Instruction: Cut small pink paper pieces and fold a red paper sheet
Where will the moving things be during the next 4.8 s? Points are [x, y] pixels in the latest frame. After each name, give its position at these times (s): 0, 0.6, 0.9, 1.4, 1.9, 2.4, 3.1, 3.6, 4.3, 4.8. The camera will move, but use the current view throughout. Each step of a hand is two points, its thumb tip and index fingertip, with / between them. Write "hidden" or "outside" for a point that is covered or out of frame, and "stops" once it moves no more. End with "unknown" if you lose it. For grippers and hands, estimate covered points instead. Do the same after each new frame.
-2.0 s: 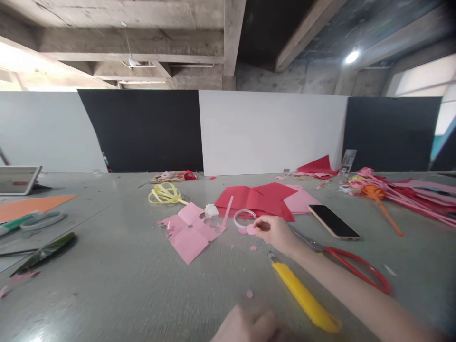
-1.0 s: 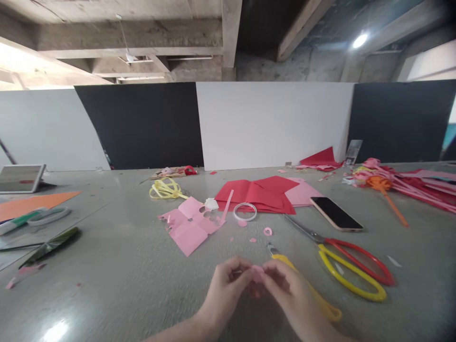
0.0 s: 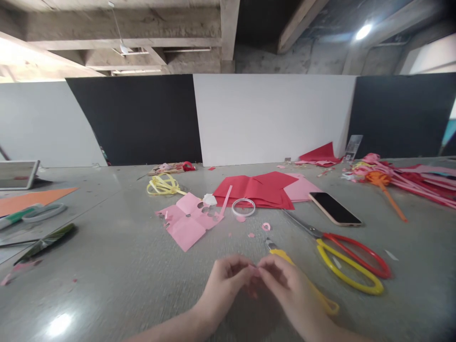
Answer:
yellow utility knife: [305, 279] [305, 279] [305, 279] [305, 279] [305, 279] [305, 279] [305, 279] [307, 286] [323, 232] [327, 242]
small pink paper circle: [255, 272] [253, 271] [254, 269] [258, 284] [257, 270] [256, 271] [264, 284] [271, 295] [270, 291] [271, 297]
left hand: [258, 267]/[259, 276] [256, 262]/[255, 280] [257, 262]/[256, 279] [259, 276]/[258, 293] [259, 267]/[254, 285] [258, 266]/[254, 288] [252, 303]/[265, 304] [256, 322]/[283, 303] outside/[283, 301] outside/[281, 300]
right hand: [258, 267]/[258, 275] [255, 269]/[256, 287] [255, 266]/[257, 286] [258, 273]/[262, 288] [259, 265]/[264, 281] [258, 265]/[265, 287] [270, 288]/[274, 301] [281, 257]/[276, 251] [301, 239]/[288, 236] [286, 256]/[286, 259]

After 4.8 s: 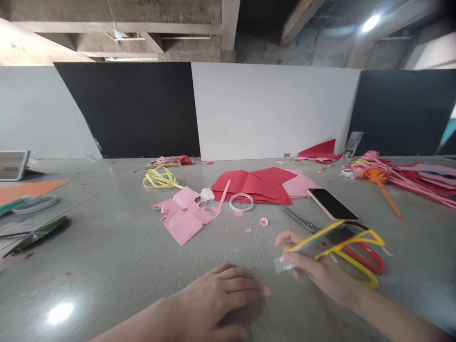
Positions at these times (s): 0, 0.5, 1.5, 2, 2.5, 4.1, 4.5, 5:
yellow utility knife: [331, 240] [311, 241] [272, 243] [286, 207] [246, 217] [247, 229] [243, 226] [306, 218]
small pink paper circle: [239, 213] [239, 213] [239, 213] [239, 213] [239, 213] [238, 212] [237, 213] [262, 225]
white tape roll: [242, 202] [242, 202] [242, 202] [242, 202] [242, 202] [231, 211] stops
left hand: outside/[276, 295] outside/[265, 299] outside/[269, 299] [243, 341]/[273, 297] [242, 333]/[272, 298] [240, 337]/[271, 297] [239, 330]/[271, 298] [244, 339]/[273, 296]

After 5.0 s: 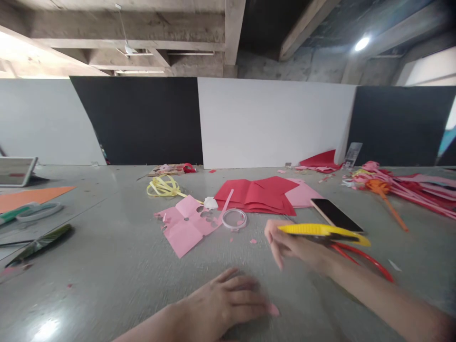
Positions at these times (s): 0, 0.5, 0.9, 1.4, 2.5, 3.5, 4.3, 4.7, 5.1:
yellow utility knife: [321, 233] [351, 302] [334, 290] [334, 293] [346, 309] [341, 302] [345, 310] [348, 316] [351, 328]
right hand: [269, 226]/[274, 244] [282, 286]/[283, 297] [282, 302]/[282, 303] [281, 304]/[280, 306] [283, 309]/[280, 306] [280, 307]/[279, 305] [284, 310]/[280, 307] [284, 308]/[281, 308] [286, 312]/[284, 311]

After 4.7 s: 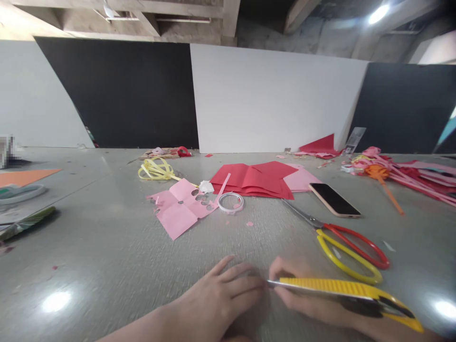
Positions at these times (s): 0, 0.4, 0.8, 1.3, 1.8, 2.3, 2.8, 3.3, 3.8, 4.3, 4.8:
yellow utility knife: [342, 294] [345, 306] [340, 313] [340, 315] [344, 298] [339, 313] [323, 315] [310, 319] [329, 266] [277, 235] [272, 238]
left hand: outside/[282, 294] outside/[282, 296] outside/[278, 296] outside/[276, 295] [241, 331]/[272, 295] [240, 331]/[271, 295] [238, 329]/[272, 298] [241, 332]/[275, 296] outside/[272, 291] outside/[272, 293] outside/[269, 295]
right hand: [279, 288]/[276, 287] [280, 291]/[278, 291] [282, 296]/[281, 293] [282, 297]/[280, 294] [276, 285]/[277, 289] [277, 292]/[277, 291] [279, 293]/[277, 297] [282, 303]/[281, 305] [273, 266]/[269, 260] [275, 283]/[264, 251] [271, 287]/[263, 257]

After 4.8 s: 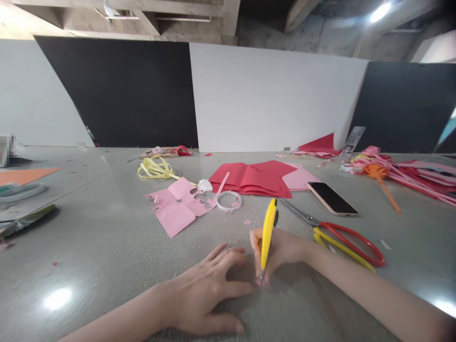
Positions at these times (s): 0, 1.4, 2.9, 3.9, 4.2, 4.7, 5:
yellow utility knife: [269, 236] [270, 235] [277, 235] [280, 227] [292, 235] stops
small pink paper circle: [262, 283] [262, 283] [263, 283] [262, 283] [259, 282] [259, 282] [250, 277]
left hand: [244, 338]/[265, 291] [245, 341]/[266, 292] outside/[265, 290] outside/[265, 291] outside/[261, 291] [238, 341]/[252, 299] [245, 291]/[249, 287]
right hand: [266, 284]/[259, 255] [267, 282]/[260, 255] [270, 287]/[268, 255] [284, 250]/[276, 244] [266, 278]/[251, 273] [268, 279]/[260, 277] [256, 281]/[254, 269]

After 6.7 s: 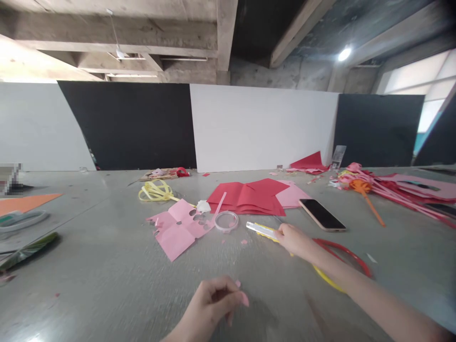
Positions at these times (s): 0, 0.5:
small pink paper circle: [244, 299] [237, 283]
left hand: [245, 291]/[245, 309] [239, 278]/[235, 298]
right hand: [277, 232]/[279, 240] [239, 286]/[242, 293]

